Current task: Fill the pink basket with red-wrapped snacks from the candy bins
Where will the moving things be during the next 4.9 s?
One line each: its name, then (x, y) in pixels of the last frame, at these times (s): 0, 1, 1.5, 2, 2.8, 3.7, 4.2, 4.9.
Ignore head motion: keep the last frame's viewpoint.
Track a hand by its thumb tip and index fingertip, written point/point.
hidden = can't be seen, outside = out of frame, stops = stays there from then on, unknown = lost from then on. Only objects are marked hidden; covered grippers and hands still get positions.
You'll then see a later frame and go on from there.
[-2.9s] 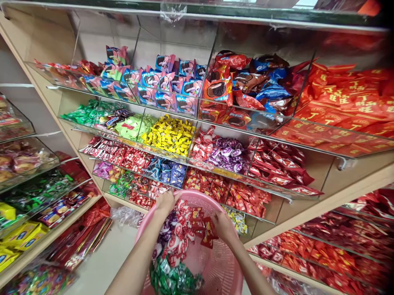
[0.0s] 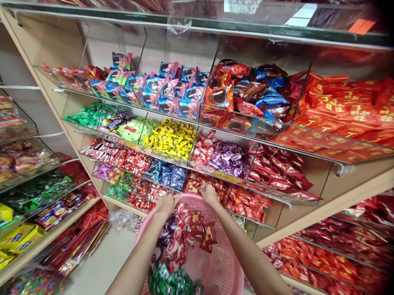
right hand: (202, 189)/(200, 192) (212, 216)/(208, 219) (207, 207)/(201, 205) (211, 193)/(214, 193) (210, 189)/(211, 198) (207, 194)/(208, 198) (212, 195)/(216, 190) (221, 193)/(222, 196)

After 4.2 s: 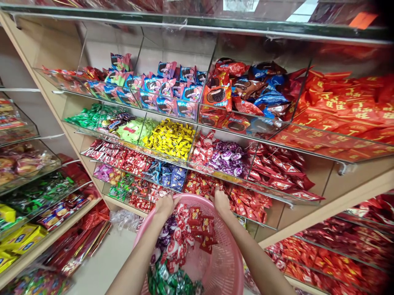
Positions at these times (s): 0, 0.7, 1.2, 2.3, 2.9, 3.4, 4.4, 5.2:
red snack packet: hidden hidden hidden hidden (205, 191) (202, 197) (194, 205) hidden
right hand: (213, 195)/(217, 190) (221, 193)/(222, 196) (208, 212)/(212, 218) (202, 192)/(208, 199) (208, 186)/(209, 192) (208, 190)/(206, 192) (191, 201)/(191, 203) (207, 186)/(205, 186)

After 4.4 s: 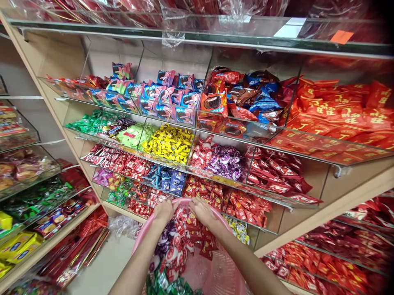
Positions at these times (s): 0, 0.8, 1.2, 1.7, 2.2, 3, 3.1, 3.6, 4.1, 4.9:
right hand: (190, 206)/(191, 208) (207, 190)/(204, 190) (208, 196)/(207, 198) (202, 211)/(204, 213) (203, 212)/(200, 212) (211, 229)/(203, 220) (209, 231)/(205, 220) (199, 248)/(206, 224) (199, 249)/(211, 225) (210, 198)/(218, 194)

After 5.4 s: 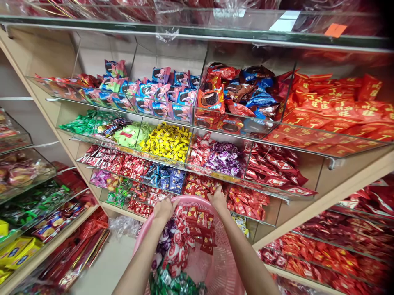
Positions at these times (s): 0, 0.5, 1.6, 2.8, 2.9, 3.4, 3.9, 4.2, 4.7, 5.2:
red and gold snack packet: hidden hidden hidden hidden hidden hidden (198, 196) (193, 208) stops

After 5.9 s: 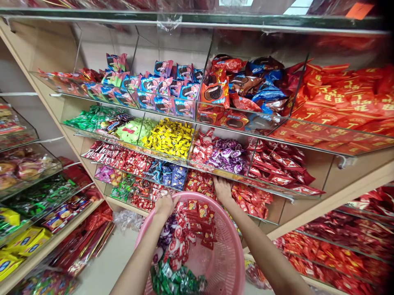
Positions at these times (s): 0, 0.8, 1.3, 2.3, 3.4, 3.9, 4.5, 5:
right hand: (219, 185)/(214, 177) (215, 186)/(210, 183) (206, 192)/(200, 190) (198, 201)/(199, 205) (214, 190)/(215, 192) (222, 200)/(222, 205) (213, 212)/(212, 216) (210, 207)/(213, 219)

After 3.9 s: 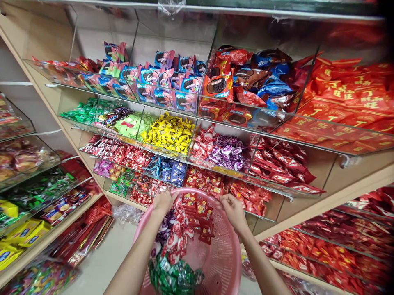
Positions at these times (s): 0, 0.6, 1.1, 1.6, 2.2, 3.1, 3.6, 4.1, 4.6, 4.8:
dark red snack packet: hidden hidden hidden hidden (217, 187) (217, 226) (217, 231) (216, 227) (216, 240) (216, 240)
right hand: (221, 197)/(221, 201) (211, 208)/(210, 213) (209, 204)/(211, 215) (211, 183)/(213, 189) (216, 181)/(214, 185) (222, 219)/(222, 221) (222, 220)/(219, 220) (218, 216)/(215, 214) (217, 194)/(215, 195) (216, 193)/(214, 195)

